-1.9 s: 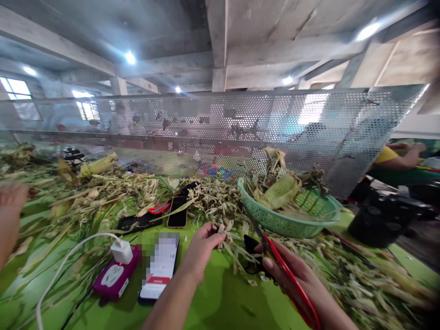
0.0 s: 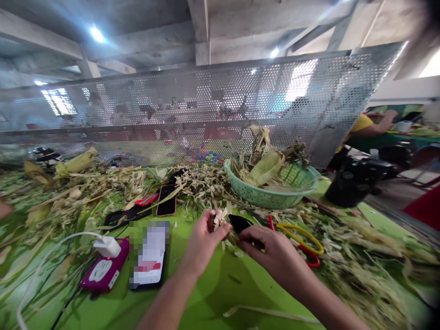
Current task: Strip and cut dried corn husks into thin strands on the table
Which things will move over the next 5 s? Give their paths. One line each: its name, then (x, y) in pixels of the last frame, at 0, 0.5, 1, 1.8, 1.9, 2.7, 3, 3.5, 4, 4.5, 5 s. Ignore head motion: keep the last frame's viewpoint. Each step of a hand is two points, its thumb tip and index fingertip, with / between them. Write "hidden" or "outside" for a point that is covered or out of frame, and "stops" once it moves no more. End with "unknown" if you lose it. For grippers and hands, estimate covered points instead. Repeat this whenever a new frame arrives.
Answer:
knotted corn husk bundle: (221, 220) (233, 228) (222, 221) (215, 219) (215, 219) (215, 219) (214, 219) (211, 219) (210, 218) (214, 219) (214, 219)
left hand: (229, 223)/(224, 218) (241, 237)/(239, 229) (232, 226)/(228, 221) (226, 222)/(223, 218) (226, 223)/(223, 219) (227, 223)/(222, 221) (226, 223)/(222, 220) (225, 222)/(221, 219) (221, 220)/(219, 218) (225, 222)/(221, 219) (226, 223)/(221, 220)
right hand: (241, 241)/(240, 246) (247, 231)/(247, 239) (238, 241)/(239, 245) (239, 234)/(239, 243) (239, 234)/(240, 244) (246, 227)/(247, 234) (241, 231)/(243, 239) (230, 244)/(234, 252) (235, 243)/(238, 256) (241, 233)/(247, 240) (240, 234)/(240, 233)

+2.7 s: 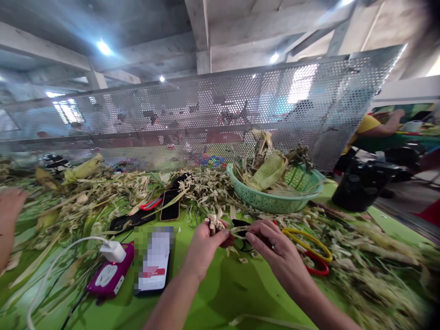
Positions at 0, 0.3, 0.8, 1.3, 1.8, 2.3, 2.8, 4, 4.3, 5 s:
knotted corn husk bundle: (218, 225) (217, 224) (215, 224) (213, 223) (217, 224) (218, 225) (217, 224) (224, 226) (230, 228) (236, 246)
left hand: (230, 229)/(226, 226) (229, 228)/(226, 225) (228, 227)/(224, 224) (225, 225)/(222, 223) (229, 228)/(224, 224) (230, 228)/(224, 225) (228, 229)/(223, 225) (230, 227)/(229, 229) (236, 231)/(235, 233) (243, 253)/(242, 249)
right hand: (250, 233)/(251, 239) (244, 236)/(248, 245) (234, 250)/(238, 258) (239, 249)/(243, 262) (245, 238)/(251, 246) (244, 239)/(244, 239) (239, 248)/(241, 258) (239, 241)/(241, 249) (238, 246)/(238, 248) (238, 242)/(235, 238)

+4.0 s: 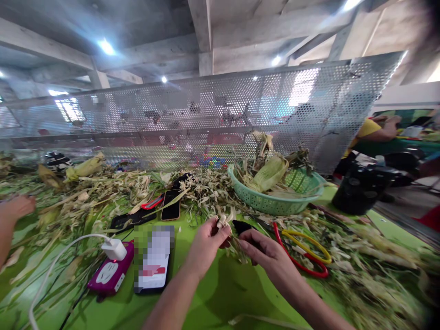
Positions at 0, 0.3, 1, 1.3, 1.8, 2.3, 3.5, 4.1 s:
knotted corn husk bundle: (225, 226) (230, 228) (237, 246) (242, 239) (247, 242) (245, 239) (236, 229) (229, 231)
left hand: (231, 227)/(229, 230) (237, 232)/(235, 234) (243, 253)/(242, 249) (243, 247)/(241, 243) (252, 255)/(238, 251) (246, 240)/(250, 244) (236, 232)/(233, 223) (230, 231)/(228, 234)
right hand: (240, 241)/(241, 249) (238, 246)/(238, 248) (239, 242)/(236, 239) (246, 235)/(246, 232) (244, 237)/(250, 243) (250, 231)/(253, 239) (238, 243)/(239, 248) (236, 252)/(238, 257)

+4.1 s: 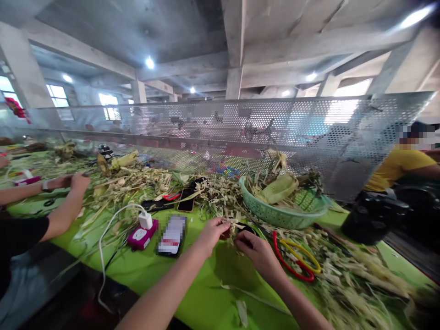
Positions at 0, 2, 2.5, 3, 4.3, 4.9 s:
knotted corn husk bundle: (232, 225) (220, 189) hidden hidden hidden hidden
long green corn husk strips: hidden hidden hidden hidden (244, 258) (230, 235)
left hand: (233, 223)/(231, 227) (222, 185)/(221, 185) (262, 267)/(264, 256) (267, 300)/(262, 296) (239, 243)/(240, 252) (230, 228)/(231, 236)

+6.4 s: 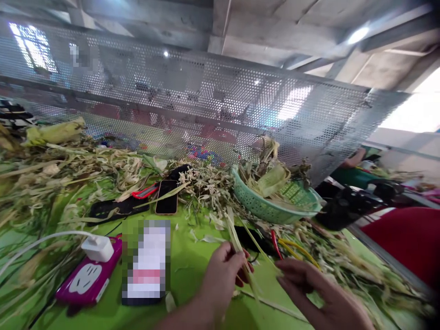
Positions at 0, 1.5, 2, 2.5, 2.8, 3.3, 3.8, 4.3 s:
long green corn husk strips: (239, 250) (248, 252) (284, 265) (289, 267) (269, 250) (212, 210) (209, 213) (221, 220)
thin pale corn husk strip: (272, 304) (272, 304) (272, 304) (272, 304) (272, 304) (272, 304) (272, 304) (272, 240)
left hand: (244, 252)/(248, 259) (260, 261)/(263, 265) (277, 285)/(276, 313) (280, 285)/(276, 318) (266, 264)/(267, 292) (219, 220)/(222, 237) (216, 219)/(219, 234) (229, 229)/(232, 245)

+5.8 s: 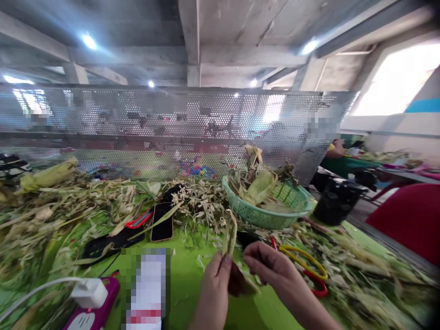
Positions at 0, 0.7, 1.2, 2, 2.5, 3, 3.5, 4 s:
long green corn husk strips: (229, 249) (255, 264) (261, 264) (236, 262) (222, 252) (206, 254) stops
left hand: (234, 254)/(237, 269) (253, 272)/(252, 294) (257, 271)/(260, 283) (242, 238)/(244, 249) (216, 229)/(217, 234) (188, 225)/(190, 229) (195, 226)/(199, 227) (195, 227)/(200, 231)
right hand: (243, 260)/(245, 263) (265, 247)/(263, 249) (269, 246)/(269, 249) (297, 226)/(292, 225) (231, 285)/(242, 294) (239, 302)/(235, 274) (235, 303)/(236, 286) (231, 304)/(237, 290)

